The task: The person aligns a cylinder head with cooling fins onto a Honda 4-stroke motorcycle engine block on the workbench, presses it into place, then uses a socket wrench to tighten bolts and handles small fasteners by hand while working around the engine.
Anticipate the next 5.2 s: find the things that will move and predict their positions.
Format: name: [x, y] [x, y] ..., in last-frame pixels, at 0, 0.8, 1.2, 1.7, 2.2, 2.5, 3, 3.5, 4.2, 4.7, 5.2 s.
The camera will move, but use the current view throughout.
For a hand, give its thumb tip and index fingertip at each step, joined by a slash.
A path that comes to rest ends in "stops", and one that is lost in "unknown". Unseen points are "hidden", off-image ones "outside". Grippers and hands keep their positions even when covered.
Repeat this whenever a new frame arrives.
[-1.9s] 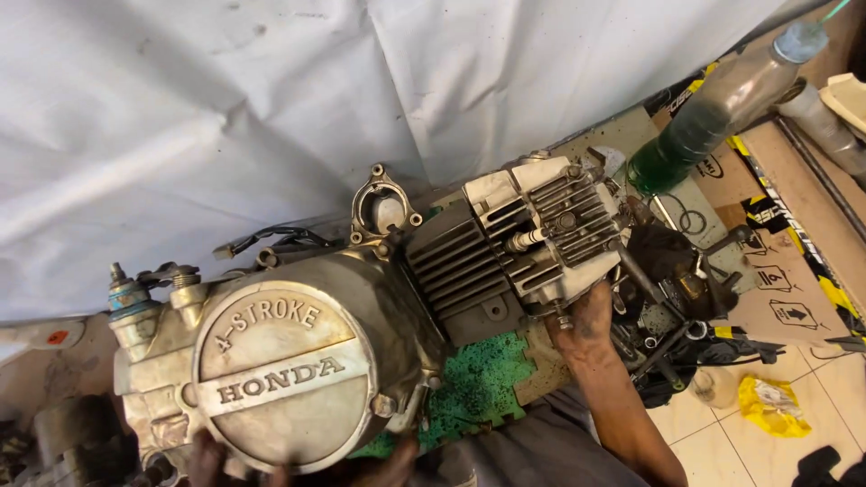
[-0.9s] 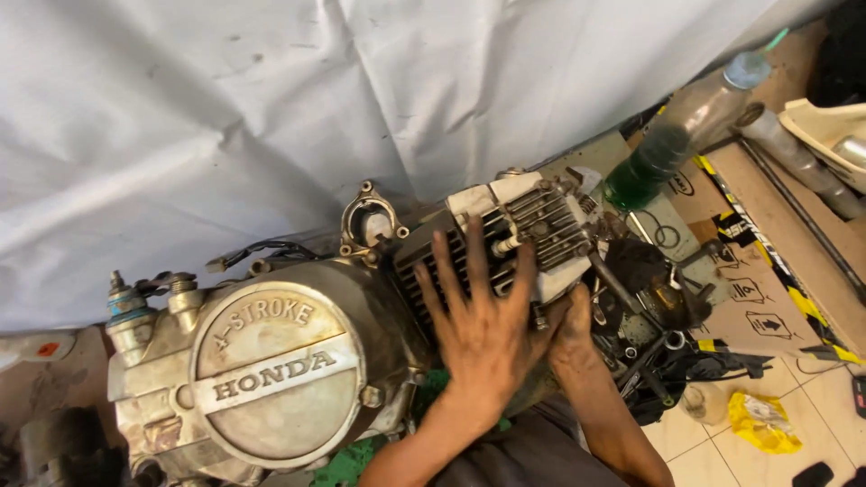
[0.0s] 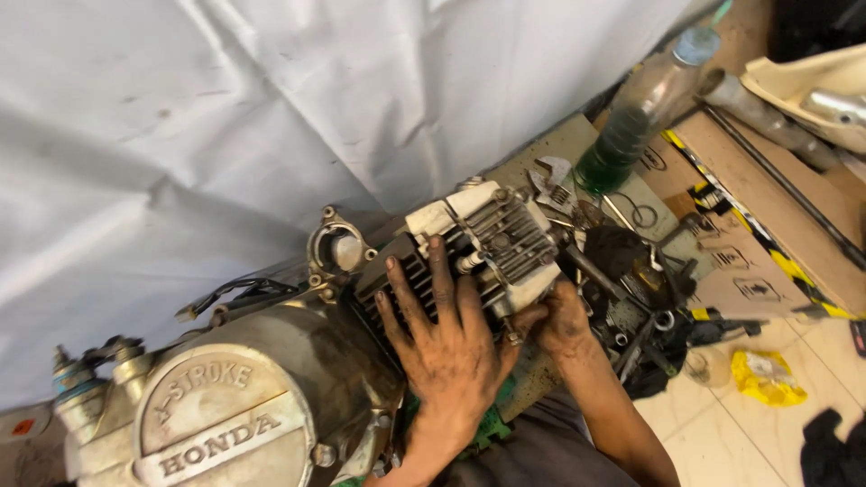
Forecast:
Honda 4-stroke engine with finned cylinder head: [338, 354] [345, 357] [336, 352] [335, 350] [331, 351] [323, 352] [324, 352] [349, 339] [357, 332] [332, 332] [326, 348]
left hand: [508, 345]/[463, 276] [530, 321]/[461, 286] [524, 317]/[445, 296] [528, 311]/[461, 281] [536, 336]/[452, 302] [529, 343]/[453, 300] [530, 337]/[447, 298] [533, 336]/[452, 297] [508, 321]/[450, 297] [494, 320]/[435, 291] [498, 334]/[440, 289]
right hand: [553, 278]/[519, 261] [557, 327]/[535, 323] [510, 303]/[507, 301] [540, 285]/[518, 277] [542, 289]/[520, 245] [553, 265]/[532, 218] [553, 247]/[536, 233] [585, 277]/[594, 241] [524, 302]/[533, 235] [510, 296]/[524, 226] [518, 287]/[526, 225]

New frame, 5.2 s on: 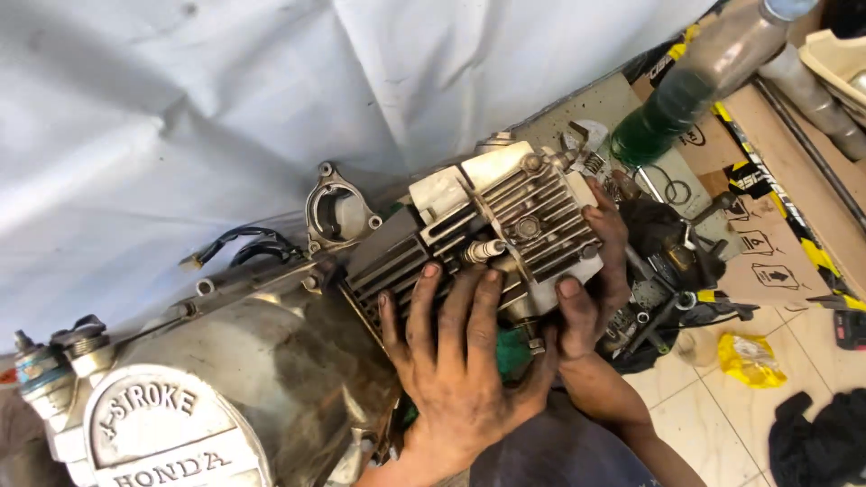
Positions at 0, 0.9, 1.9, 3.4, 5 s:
Honda 4-stroke engine with finned cylinder head: [332, 331] [325, 346] [333, 326] [319, 335] [383, 277]
left hand: [530, 331]/[473, 275] [521, 377]/[518, 351] [526, 375]/[525, 346] [436, 335]/[477, 315] [502, 343]/[516, 306]
right hand: [563, 282]/[578, 209] [556, 259]/[576, 177] [555, 259]/[584, 194] [606, 244]/[604, 241] [548, 317]/[581, 261]

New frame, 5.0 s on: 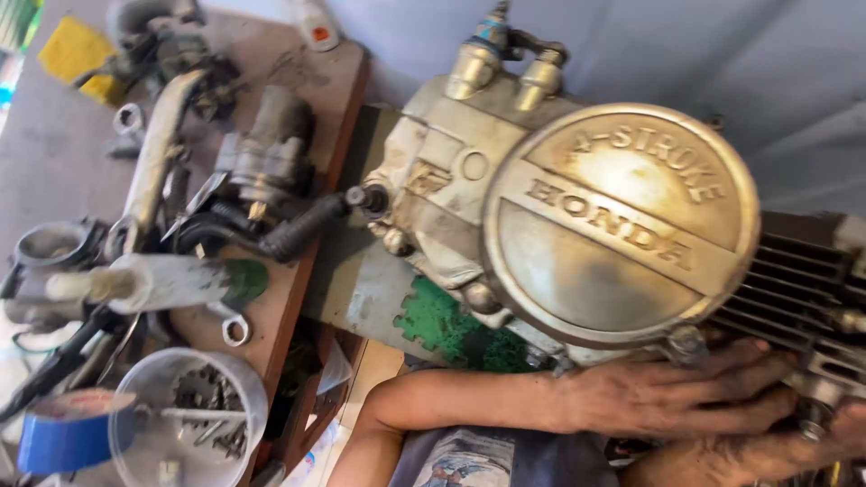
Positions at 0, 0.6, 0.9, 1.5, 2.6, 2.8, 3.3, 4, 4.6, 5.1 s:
Honda 4-stroke engine with finned cylinder head: [704, 257] [603, 267] [611, 274] [608, 275] [622, 276] [624, 267] [616, 265] [626, 255] stops
left hand: [712, 401]/[771, 392] [717, 413]/[765, 406] outside [703, 409]/[778, 398] [705, 416]/[758, 402] [723, 423]/[775, 406] [723, 395]/[796, 377] outside [775, 450]/[838, 436] [754, 442]/[785, 415]
right hand: [827, 435]/outside [857, 429]/outside [855, 421]/outside [857, 428]/outside outside outside outside outside outside [863, 478]/outside

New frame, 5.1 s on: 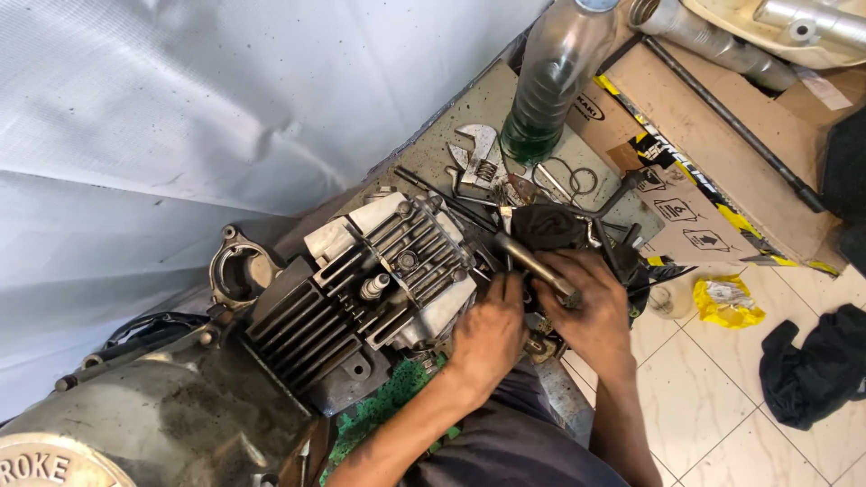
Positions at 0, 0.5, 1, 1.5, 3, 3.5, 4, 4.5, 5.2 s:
tubular socket wrench with rod handle: [537, 268] [558, 293] [427, 288] [408, 273] [386, 284] [392, 274] [408, 266] [391, 290] [373, 302]
left hand: [510, 319]/[501, 284] [540, 339]/[534, 313] [489, 409]/[442, 342] [468, 409]/[458, 389] [363, 438]/[336, 430] [522, 408]/[515, 386] [543, 401]/[543, 372] [354, 448]/[327, 442] [317, 425]/[241, 454]
right hand: [542, 283]/[544, 256] [558, 311]/[588, 284] [433, 295]/[446, 249] [425, 271]/[435, 203] [396, 277]/[404, 227] [389, 279]/[376, 214] [412, 280]/[392, 217] [410, 274]/[427, 231] [389, 291]/[401, 227]

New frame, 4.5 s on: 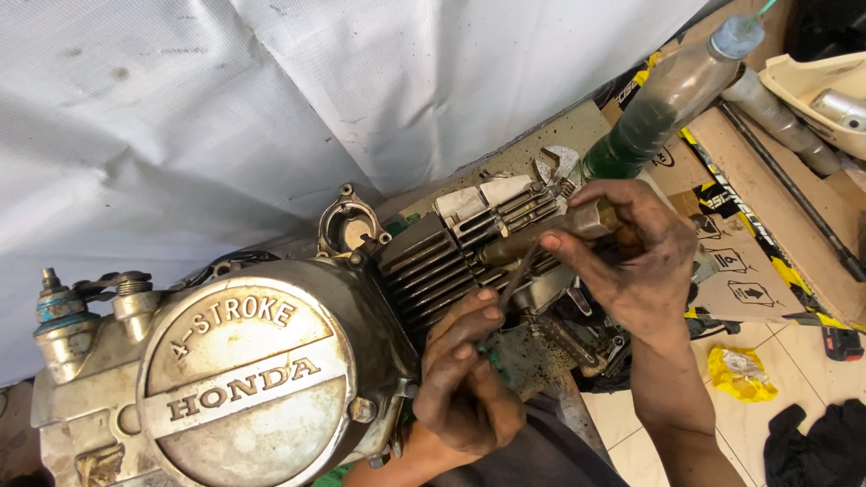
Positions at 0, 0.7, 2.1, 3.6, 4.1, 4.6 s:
tubular socket wrench with rod handle: [544, 234] [538, 236] [543, 229] [534, 234] [532, 230] [579, 222]
left hand: [491, 359]/[481, 343] [465, 332]/[429, 326] [643, 360]/[646, 325] [571, 357]/[564, 355] [631, 376]/[631, 352] [639, 424]/[644, 408]
right hand: [546, 232]/[578, 195] [529, 241]/[578, 179] [560, 242]/[562, 191] [530, 236]/[567, 199] [538, 244]/[546, 194] [587, 222]/[625, 169]

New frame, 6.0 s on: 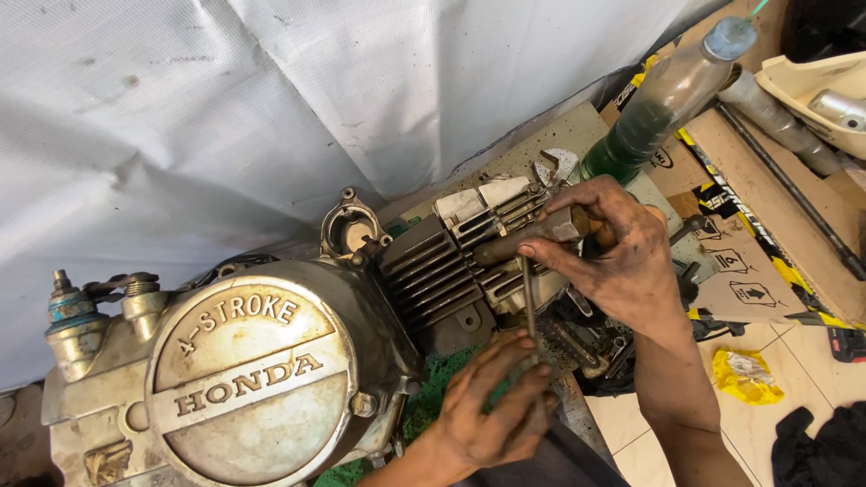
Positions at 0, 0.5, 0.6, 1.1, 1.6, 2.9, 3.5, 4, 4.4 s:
tubular socket wrench with rod handle: [530, 237] [537, 235] [553, 235] [562, 232] [541, 240] [583, 228] [544, 238] [537, 240] [537, 232]
left hand: [546, 394]/[522, 366] [591, 366]/[607, 339] [591, 384]/[605, 361] [518, 373]/[453, 311] [501, 328]/[399, 255] [623, 412]/[633, 390] [511, 308]/[389, 277] [533, 359]/[475, 320] [630, 385]/[651, 353]
right hand: [525, 243]/[556, 205] [548, 248]/[558, 209] [563, 246]/[577, 206] [563, 225]/[615, 183] [528, 238]/[567, 219] [588, 225]/[620, 189] [530, 233]/[574, 218] [523, 241]/[565, 216] [532, 237]/[557, 201]

